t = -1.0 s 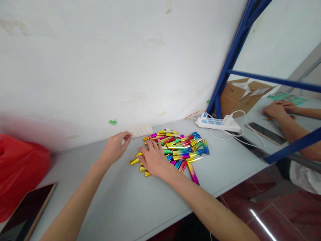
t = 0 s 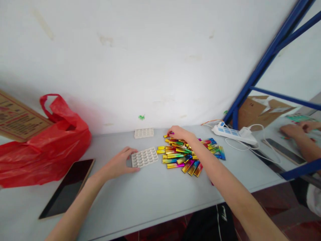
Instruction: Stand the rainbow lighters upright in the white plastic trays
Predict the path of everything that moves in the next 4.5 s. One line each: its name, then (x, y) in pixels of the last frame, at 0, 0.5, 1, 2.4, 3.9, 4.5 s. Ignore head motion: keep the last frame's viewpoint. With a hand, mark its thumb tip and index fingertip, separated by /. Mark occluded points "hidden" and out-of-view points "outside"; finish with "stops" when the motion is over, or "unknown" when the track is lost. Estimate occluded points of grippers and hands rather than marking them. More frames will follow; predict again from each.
white plastic tray: (145, 157) (152, 154) (153, 154) (149, 157) stops
purple and gold lighter: (168, 136) (167, 126) (162, 139) (159, 148) (143, 148) (142, 148)
left hand: (138, 168)/(139, 154) (147, 163)/(146, 151) (148, 167)/(144, 151) (143, 168)/(142, 153) stops
right hand: (171, 136)/(167, 137) (168, 128)/(167, 127) (159, 131)/(161, 139) (151, 146)/(159, 154) (146, 149)/(146, 146) (149, 150)/(147, 150)

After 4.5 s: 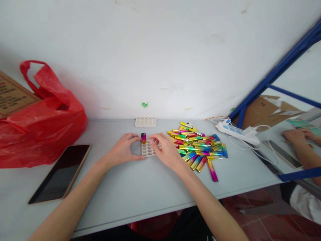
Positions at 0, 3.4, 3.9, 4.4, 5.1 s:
purple and gold lighter: (212, 170) (211, 170) (221, 166) (173, 133) hidden
right hand: (151, 141)/(149, 141) (214, 161)/(215, 163) (216, 161)/(218, 164) (170, 130)/(167, 127) unknown

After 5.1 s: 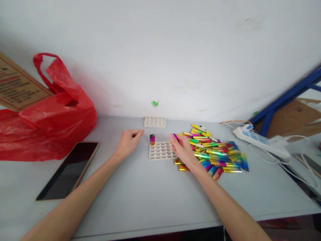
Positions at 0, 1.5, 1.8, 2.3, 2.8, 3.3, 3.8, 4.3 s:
purple and gold lighter: hidden (165, 145) (158, 145) (153, 143) stops
gold rainbow lighter: hidden hidden hidden hidden hidden (198, 144) (180, 136) (171, 145)
left hand: (144, 130)/(133, 137) (150, 132)/(136, 142) (150, 131)/(136, 141) (144, 128)/(135, 141) unknown

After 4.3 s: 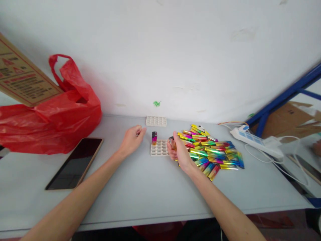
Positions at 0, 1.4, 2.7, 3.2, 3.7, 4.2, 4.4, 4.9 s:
gold rainbow lighter: (172, 142) (165, 141) (154, 141) (155, 140) (155, 140) stops
red and gold lighter: hidden hidden hidden (192, 143) (181, 135) (177, 138) (179, 143) (175, 144)
left hand: (147, 129)/(139, 137) (146, 126)/(141, 143) (157, 145)/(155, 136) (158, 142)/(154, 138) (158, 144)/(155, 138) (153, 130)/(149, 143) stops
right hand: (170, 131)/(169, 146) (163, 138)/(161, 141) (186, 136)/(187, 138) (187, 144)/(189, 144) (183, 129)/(181, 132) (170, 134)/(173, 143) (169, 137)/(179, 150) (166, 141)/(175, 151)

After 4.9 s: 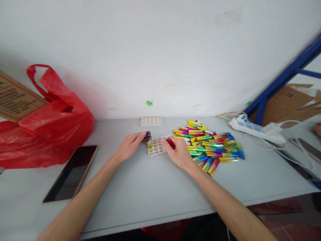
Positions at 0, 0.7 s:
right hand: (161, 140)/(171, 150) (159, 141)/(161, 146)

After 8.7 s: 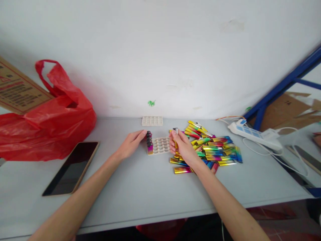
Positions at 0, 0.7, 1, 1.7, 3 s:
silver-topped gold rainbow lighter: (176, 137) (174, 139) (173, 139) (165, 143) (156, 139)
right hand: (171, 130)/(170, 139) (169, 136)/(176, 147) (167, 135)/(176, 146) (162, 137)/(166, 145) (180, 145)/(182, 144)

